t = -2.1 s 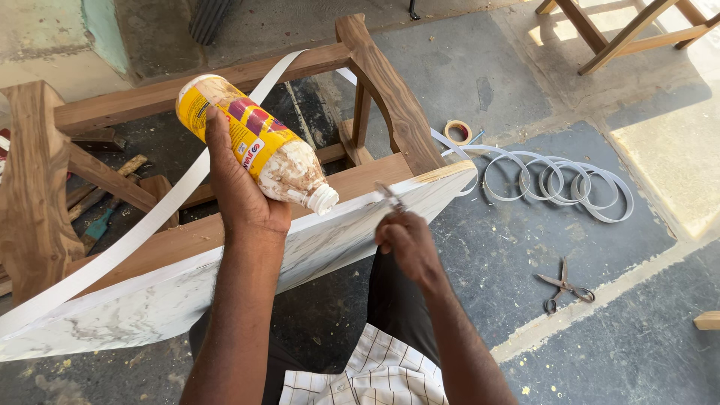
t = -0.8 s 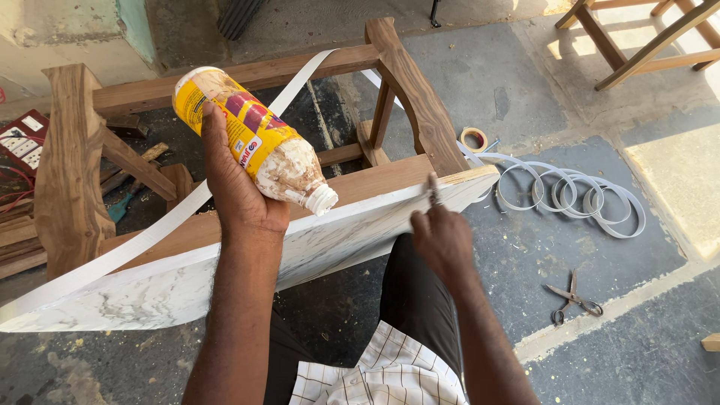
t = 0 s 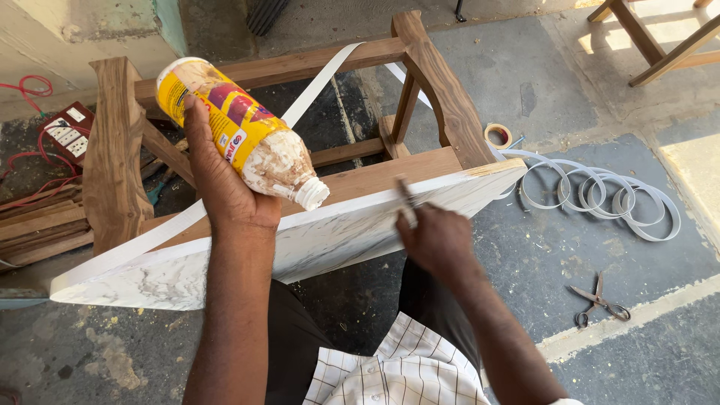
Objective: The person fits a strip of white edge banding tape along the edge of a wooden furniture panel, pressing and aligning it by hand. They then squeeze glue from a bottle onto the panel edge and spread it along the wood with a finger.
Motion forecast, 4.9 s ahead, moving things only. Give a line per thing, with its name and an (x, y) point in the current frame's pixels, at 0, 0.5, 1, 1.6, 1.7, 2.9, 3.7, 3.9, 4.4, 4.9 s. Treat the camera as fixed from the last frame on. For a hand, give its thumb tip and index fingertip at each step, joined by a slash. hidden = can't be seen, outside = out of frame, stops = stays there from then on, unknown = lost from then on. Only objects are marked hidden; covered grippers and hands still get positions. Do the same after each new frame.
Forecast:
glue bottle with yellow label: (237, 130) (123, 137) (97, 151) (35, 181) (21, 188) (291, 78) (299, 117) (289, 123) (287, 122) (295, 126)
left hand: (185, 108)/(215, 95) (33, 112)/(86, 84) outside/(46, 107) outside outside (243, 39)/(266, 27) (264, 87)/(282, 79) (250, 92)/(265, 83) (251, 94)/(267, 85) (257, 97)/(274, 91)
right hand: (402, 216)/(418, 223) (231, 283)/(246, 258) (285, 264)/(300, 233) (263, 275)/(268, 244) (227, 309)/(216, 265) (442, 245)/(440, 235) (495, 187)/(474, 179) (501, 160)/(488, 154) (469, 229)/(463, 227) (448, 216)/(451, 228)

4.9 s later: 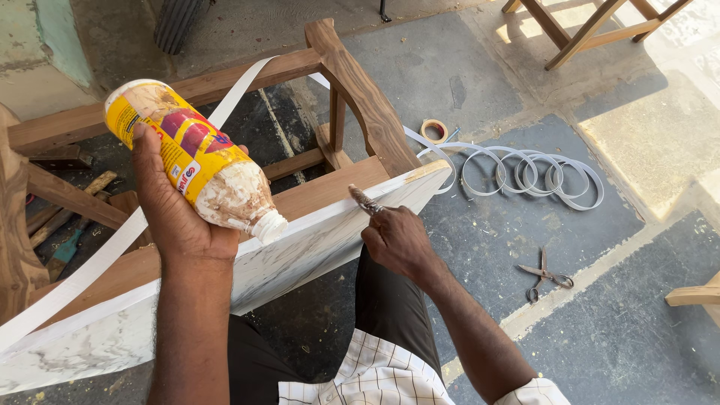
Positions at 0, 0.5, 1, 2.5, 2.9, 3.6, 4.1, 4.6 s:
glue bottle with yellow label: (191, 159) (181, 162) (239, 123) (256, 136) (254, 140) (250, 143) (242, 145) (215, 150)
left hand: (129, 136)/(163, 121) (120, 136)/(153, 121) (184, 95)/(217, 84) (209, 112)/(224, 97) (209, 114)/(223, 102) (207, 118)/(223, 106) (192, 123)/(210, 111) (154, 128)/(185, 112)
right hand: (385, 221)/(391, 232) (410, 217)/(412, 222) (360, 256)/(335, 224) (429, 223)/(422, 204) (417, 217)/(414, 226) (408, 231)/(403, 240) (394, 222)/(389, 234) (379, 228)/(375, 239)

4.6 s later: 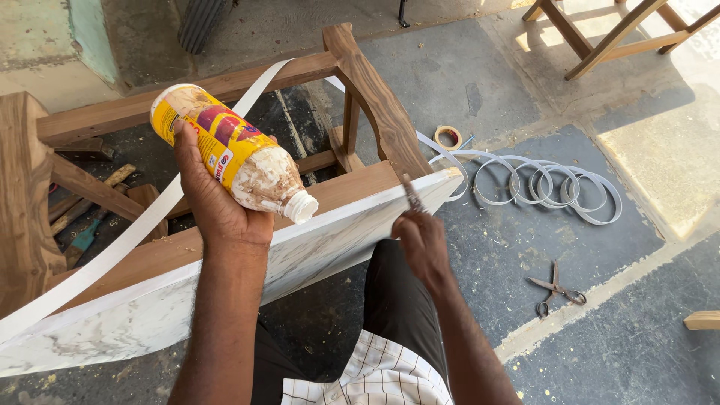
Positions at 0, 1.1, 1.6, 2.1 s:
glue bottle with yellow label: (231, 152) (204, 165) (266, 151) (294, 136)
left hand: (174, 130)/(204, 115) (142, 140)/(176, 121) (213, 128)/(239, 113) (253, 111)/(267, 98)
right hand: (387, 234)/(382, 245) (340, 234)/(344, 253) (449, 216)/(474, 163) (442, 235)/(439, 191)

